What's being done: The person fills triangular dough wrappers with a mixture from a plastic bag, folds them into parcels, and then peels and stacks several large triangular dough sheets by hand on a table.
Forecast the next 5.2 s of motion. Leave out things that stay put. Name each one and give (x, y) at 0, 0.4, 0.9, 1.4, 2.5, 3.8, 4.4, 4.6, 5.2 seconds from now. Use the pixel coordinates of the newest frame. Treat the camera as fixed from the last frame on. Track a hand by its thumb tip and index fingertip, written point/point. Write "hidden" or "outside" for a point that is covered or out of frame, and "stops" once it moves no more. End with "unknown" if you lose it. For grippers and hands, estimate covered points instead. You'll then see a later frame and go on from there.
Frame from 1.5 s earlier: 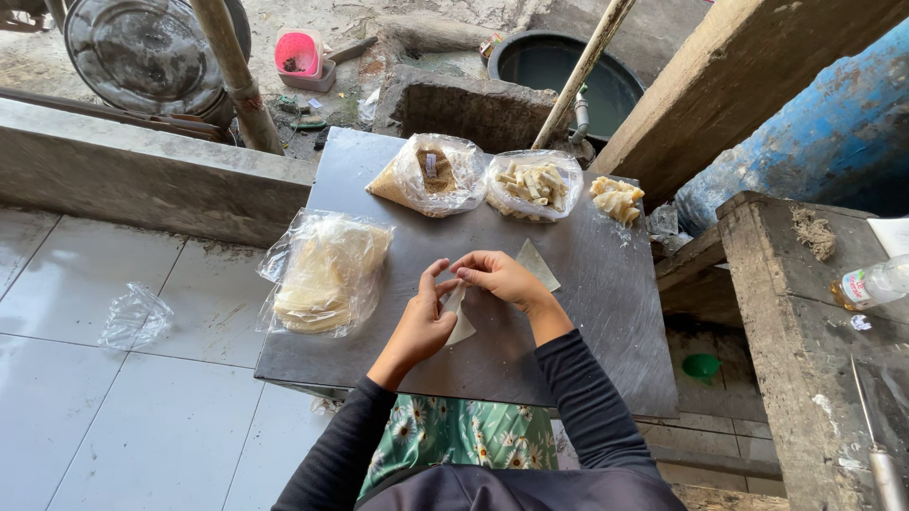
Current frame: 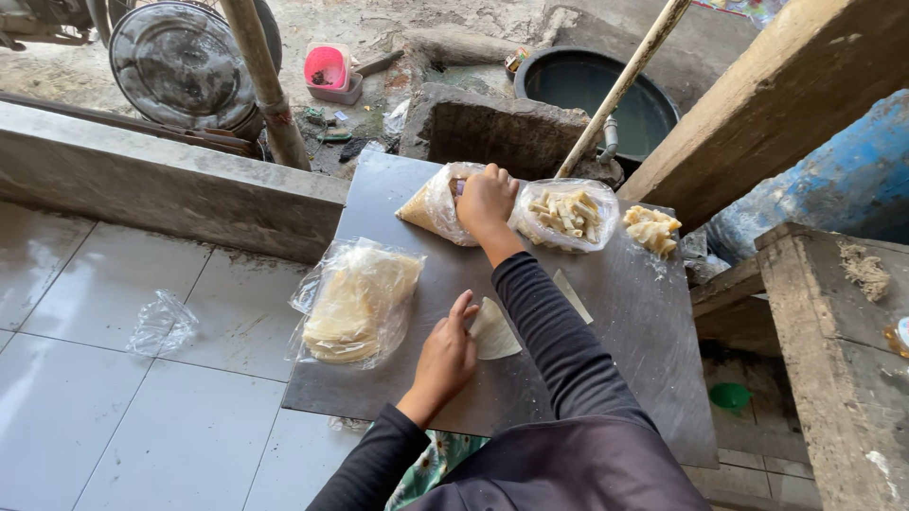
triangular dough wrapper: (493, 332) (493, 332) (493, 332) (493, 332) (493, 332) (484, 344) stops
small pale purple scoop: (459, 186) (463, 188) (462, 188) hidden hidden (483, 345) (502, 310) (508, 299) (478, 252)
left hand: (466, 339)/(465, 293) (468, 340)/(467, 294) (467, 340)/(467, 294) (466, 333)/(456, 291) (457, 338)/(451, 307) (461, 348)/(446, 312) (465, 347)/(450, 315) (460, 346)/(454, 315) (471, 350)/(461, 312)
right hand: (464, 196)/(475, 190) (473, 195)/(474, 193) (467, 195)/(471, 190) (470, 190)/(467, 184) (464, 207)/(463, 207) (493, 338)/(492, 339) (499, 334)/(500, 336) (518, 298)/(526, 295) (505, 247)/(508, 243)

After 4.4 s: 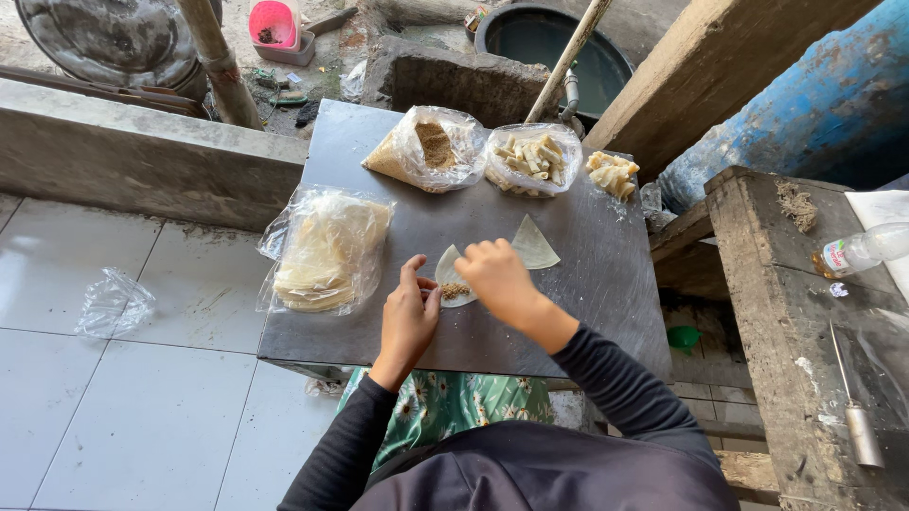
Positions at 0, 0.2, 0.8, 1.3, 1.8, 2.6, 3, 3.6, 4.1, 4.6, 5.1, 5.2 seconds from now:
small pale purple scoop: (470, 249) (476, 237) (443, 195) (429, 240) (442, 122) (427, 145) stops
left hand: (437, 288)/(420, 259) (432, 288)/(424, 259) (443, 292)/(430, 255) (446, 292)/(431, 256) (448, 291)/(432, 255) (452, 293)/(437, 254) (453, 294)/(439, 254) (450, 296)/(438, 256) (445, 297)/(449, 273) (456, 303)/(458, 276) (450, 297)/(444, 265) (451, 298)/(454, 276)
right hand: (469, 275)/(470, 277) (485, 239)/(493, 234) (470, 190)/(473, 186) (438, 241)/(439, 231) (463, 128)/(460, 119) (470, 290)/(476, 286) (472, 293)/(476, 275) (461, 296)/(457, 287) (457, 315)/(451, 290) (467, 303)/(462, 296) (459, 297)/(464, 285) (460, 294)/(464, 287)

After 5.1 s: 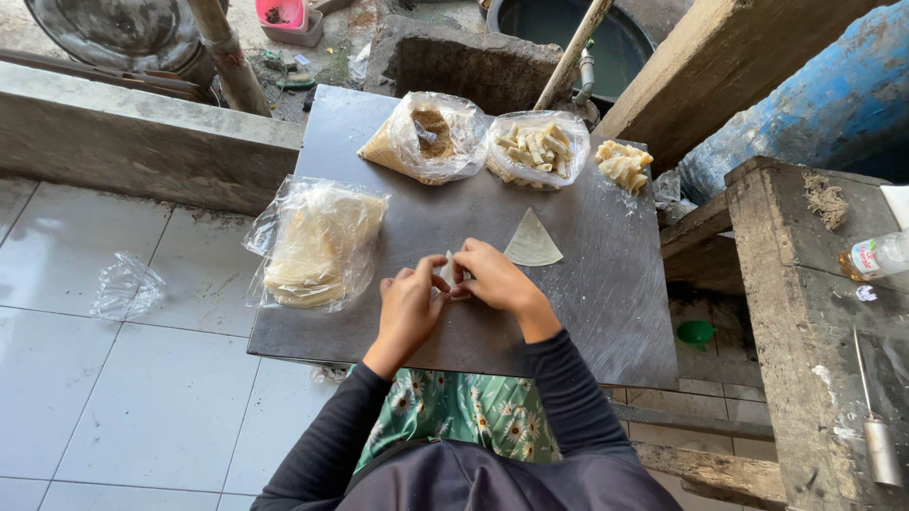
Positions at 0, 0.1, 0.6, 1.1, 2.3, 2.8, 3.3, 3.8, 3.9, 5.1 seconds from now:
triangular dough wrapper: (450, 274) (452, 272) (452, 273) (451, 271) (461, 267) (448, 206) (433, 140) (425, 143) (422, 142) hidden
triangular dough wrapper: (531, 243) (531, 243) (531, 243) (531, 243) (531, 243) (551, 229) (561, 225) hidden hidden hidden
left hand: (447, 291)/(442, 259) (448, 292)/(451, 270) (452, 286)/(437, 256) (446, 280)/(432, 255) (458, 255)/(444, 213) (448, 127)/(444, 94) (513, 245)/(512, 210) (506, 241)/(506, 220) (509, 240)/(508, 222) (510, 247)/(512, 239)
right hand: (457, 292)/(462, 279) (458, 288)/(461, 282) (458, 289)/(465, 281) (459, 281)/(467, 273) (479, 227)/(490, 223) (550, 239)/(563, 234) (551, 243)/(557, 241) (438, 149)/(434, 133) (435, 149)/(431, 134) (423, 143)/(430, 135)

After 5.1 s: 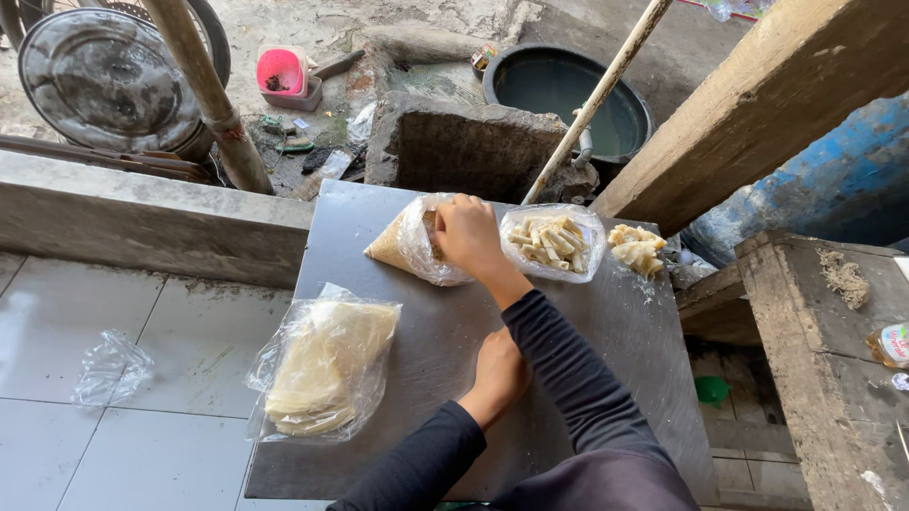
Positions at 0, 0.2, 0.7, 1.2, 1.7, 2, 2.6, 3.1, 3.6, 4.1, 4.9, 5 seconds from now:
triangular dough wrapper: hidden hidden (541, 356) (541, 356) (541, 356) (541, 356) (541, 356) (557, 337) (551, 338) (552, 335) (554, 342) (555, 344)
small pale purple scoop: hidden hidden hidden hidden hidden hidden (455, 228) (556, 315) (547, 348) (552, 349) (437, 228) (437, 228)
left hand: (529, 347)/(531, 339) (533, 353)/(530, 334) (534, 349)/(529, 331) (530, 348)/(527, 327) (528, 346)/(522, 331) (525, 351)/(523, 345) (528, 352)/(527, 314) (527, 349)/(527, 311) (531, 348)/(529, 313) (533, 346)/(532, 312) (534, 352)/(540, 324) (545, 354)/(542, 321)
right hand: (433, 237)/(441, 229) (446, 230)/(453, 222) (439, 228)/(432, 224) (450, 218)/(444, 216) (448, 213)/(447, 216) (439, 220)/(437, 223) (462, 236)/(463, 228) (568, 322)/(568, 317) (566, 346)/(566, 351) (574, 350)/(577, 358) (470, 241)/(473, 228) (511, 256)/(513, 244)

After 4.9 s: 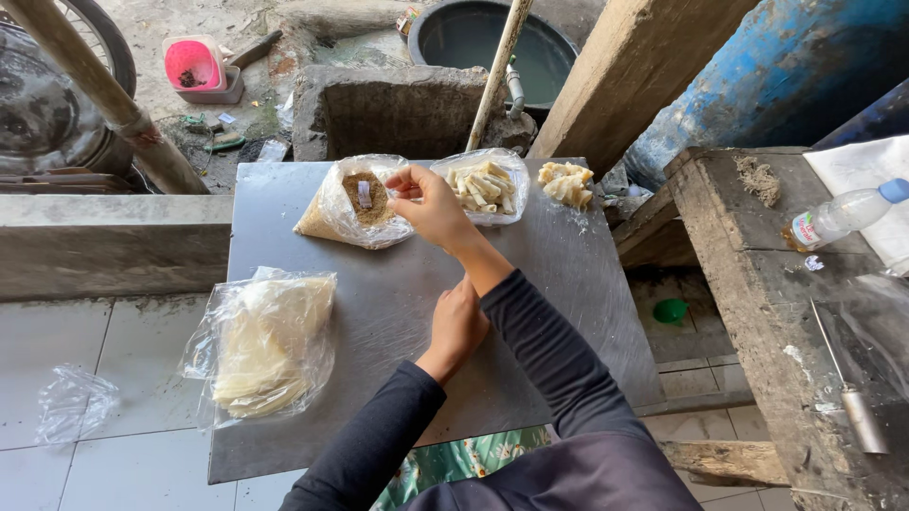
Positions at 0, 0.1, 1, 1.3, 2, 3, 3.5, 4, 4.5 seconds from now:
left hand: (481, 300)/(481, 273) (490, 299)/(482, 268) (491, 301)/(485, 268) (491, 310)/(488, 271) (485, 304)/(482, 272) (484, 289)/(489, 269) (486, 282)/(489, 265) (477, 269)/(470, 246) (480, 294)/(488, 272)
right hand: (393, 202)/(393, 188) (433, 209)/(434, 198) (502, 296)/(502, 287) (499, 294)/(499, 286) (497, 299)/(489, 291) (499, 290)/(500, 282) (497, 286)/(496, 277) (488, 271)/(493, 265) (492, 293)/(496, 287)

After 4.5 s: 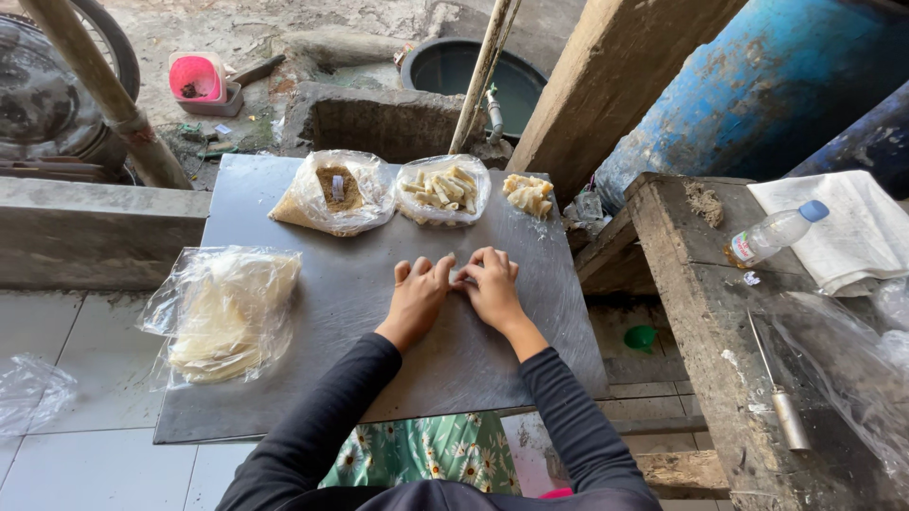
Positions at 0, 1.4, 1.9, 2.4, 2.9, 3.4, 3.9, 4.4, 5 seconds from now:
triangular dough wrapper: (457, 277) (451, 288) (451, 291) (451, 288) (451, 274) (458, 267) (439, 193) hidden hidden
left hand: (443, 284)/(451, 264) (439, 288)/(446, 269) (442, 290)/(445, 270) (441, 290)/(447, 273) (445, 263)/(428, 241) (461, 264)/(455, 252) (447, 189)/(436, 156) (394, 206)/(378, 184) (393, 178)/(362, 165)
right hand: (456, 286)/(459, 281) (547, 244)/(525, 230) (468, 284)/(446, 283) (461, 296)/(460, 271) (458, 263)/(475, 245) (574, 240)/(558, 215) (529, 247)/(509, 240) (452, 251)/(454, 248) (586, 188)/(591, 164)

